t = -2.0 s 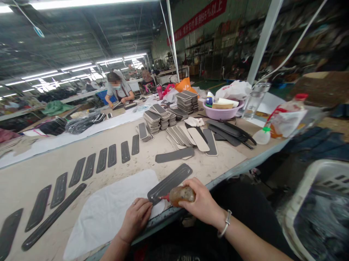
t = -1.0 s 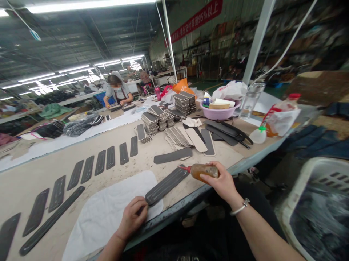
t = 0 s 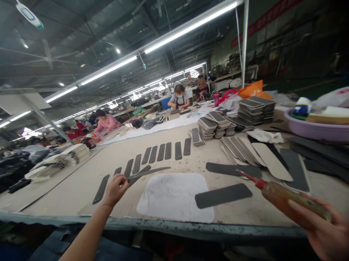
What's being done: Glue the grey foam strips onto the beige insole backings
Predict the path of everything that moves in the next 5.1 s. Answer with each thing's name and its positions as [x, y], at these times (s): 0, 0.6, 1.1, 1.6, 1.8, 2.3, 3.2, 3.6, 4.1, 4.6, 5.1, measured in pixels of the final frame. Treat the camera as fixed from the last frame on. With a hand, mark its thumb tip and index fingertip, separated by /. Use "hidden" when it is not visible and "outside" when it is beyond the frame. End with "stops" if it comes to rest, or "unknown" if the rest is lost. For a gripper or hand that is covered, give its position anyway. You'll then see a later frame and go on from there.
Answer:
glue bottle with red nozzle: [292, 204] [277, 203] [277, 201] [244, 208] [231, 209] [252, 205] [250, 209] [247, 210] [225, 211] [270, 206] [278, 201]
long grey foam strip: [148, 172] [139, 187] [144, 185] stops
left hand: [128, 181]/[126, 183] [121, 199]/[121, 202] [150, 194]/[150, 190] [199, 207]/[204, 206] stops
right hand: [292, 202]/[299, 194] [279, 200]/[287, 194] [279, 201]/[287, 194] [246, 215]/[250, 203] [232, 218]/[233, 204] [255, 212]/[257, 200] [252, 216]/[253, 204] [250, 217]/[253, 205] [229, 220]/[228, 206] [269, 210]/[275, 199] [278, 205]/[285, 196]

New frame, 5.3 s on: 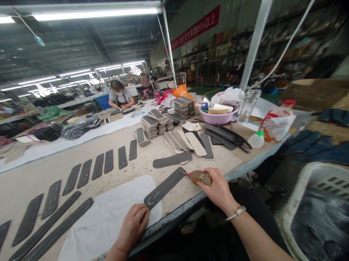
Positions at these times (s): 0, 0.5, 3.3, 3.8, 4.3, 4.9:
glue bottle with red nozzle: [200, 178] [182, 194] [199, 176] [212, 173] [206, 176] [206, 172]
long grey foam strip: [165, 188] [165, 187] [63, 244] [84, 226] [70, 241] [76, 234]
left hand: [147, 213]/[150, 210] [147, 213]/[151, 211] [27, 260]/[33, 258] [68, 213]/[70, 209] [44, 259]/[49, 255] [160, 170]/[161, 167]
right hand: [201, 181]/[203, 172] [185, 199]/[184, 188] [201, 176]/[206, 168] [210, 172]/[213, 164] [204, 173]/[208, 166] [208, 171]/[212, 164]

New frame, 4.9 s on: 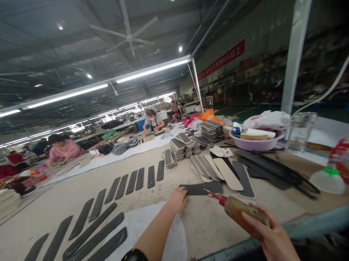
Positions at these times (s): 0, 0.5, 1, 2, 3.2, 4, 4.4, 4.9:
glue bottle with red nozzle: [244, 215] [245, 215] [235, 220] [193, 237] [205, 234] [192, 240] [208, 237] [226, 213]
long grey foam strip: [201, 188] [202, 188] [194, 220] [189, 219] stops
left hand: [186, 198]/[188, 194] [187, 194]/[187, 196] [179, 239]/[180, 242] [168, 247]/[174, 243] stops
right hand: [247, 214]/[252, 206] [248, 213]/[254, 206] [235, 219]/[241, 210] [198, 247]/[194, 232] [210, 242]/[207, 228] [196, 251]/[194, 233] [211, 245]/[209, 230] [227, 217]/[230, 206]

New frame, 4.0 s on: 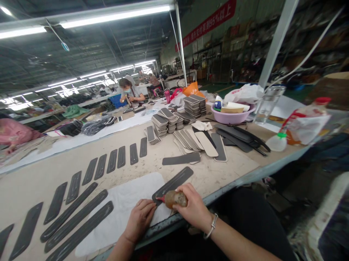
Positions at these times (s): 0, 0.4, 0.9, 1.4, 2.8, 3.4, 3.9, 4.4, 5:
glue bottle with red nozzle: [174, 199] [188, 195] [204, 175] [207, 180] [205, 179] [206, 178] [204, 178] [205, 176] [213, 174]
long grey foam strip: [173, 184] [173, 185] [172, 185] [172, 185] [171, 185] [134, 178] [129, 172] stops
left hand: [154, 209]/[157, 207] [154, 209]/[157, 206] [154, 208]/[157, 206] [154, 208]/[157, 206] [154, 208]/[158, 206] [115, 192]/[117, 194] [112, 182]/[112, 185] [145, 169]/[146, 168] [167, 164]/[167, 166]
right hand: [178, 206]/[176, 195] [190, 200]/[189, 190] [205, 178]/[207, 169] [208, 182]/[209, 173] [205, 181]/[209, 172] [204, 180]/[210, 172] [202, 179]/[209, 171] [205, 177]/[211, 170] [213, 175]/[219, 168]

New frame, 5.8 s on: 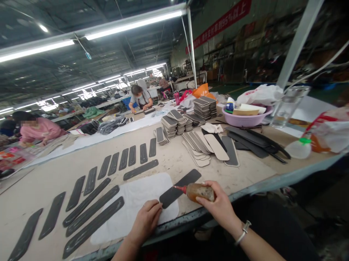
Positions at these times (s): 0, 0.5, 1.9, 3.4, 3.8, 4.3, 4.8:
glue bottle with red nozzle: [199, 193] [180, 202] [195, 195] [213, 178] [216, 185] [216, 184] [184, 201]
right hand: [200, 197]/[203, 186] [184, 208]/[181, 197] [198, 199]/[197, 189] [213, 181]/[217, 173] [218, 187]/[219, 178] [216, 187]/[219, 177] [187, 207]/[187, 196]

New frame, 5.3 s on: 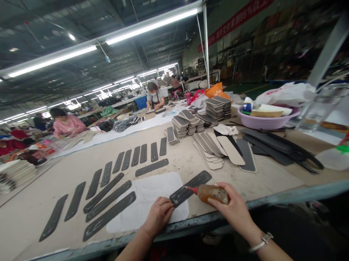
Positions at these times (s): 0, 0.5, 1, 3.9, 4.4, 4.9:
glue bottle with red nozzle: [212, 194] [222, 188] [222, 189] hidden hidden [321, 192]
long grey foam strip: [190, 188] [175, 178] [154, 174] hidden [172, 167] [172, 167]
long grey foam strip: hidden hidden hidden [275, 138] [262, 136] [237, 141]
left hand: [172, 207]/[175, 208] [156, 190]/[157, 193] [136, 185]/[139, 184] [281, 139]/[269, 139] [264, 137]/[249, 128] [236, 142]/[236, 144]
right hand: [212, 197]/[215, 187] [221, 191]/[227, 182] [221, 190]/[228, 182] unknown

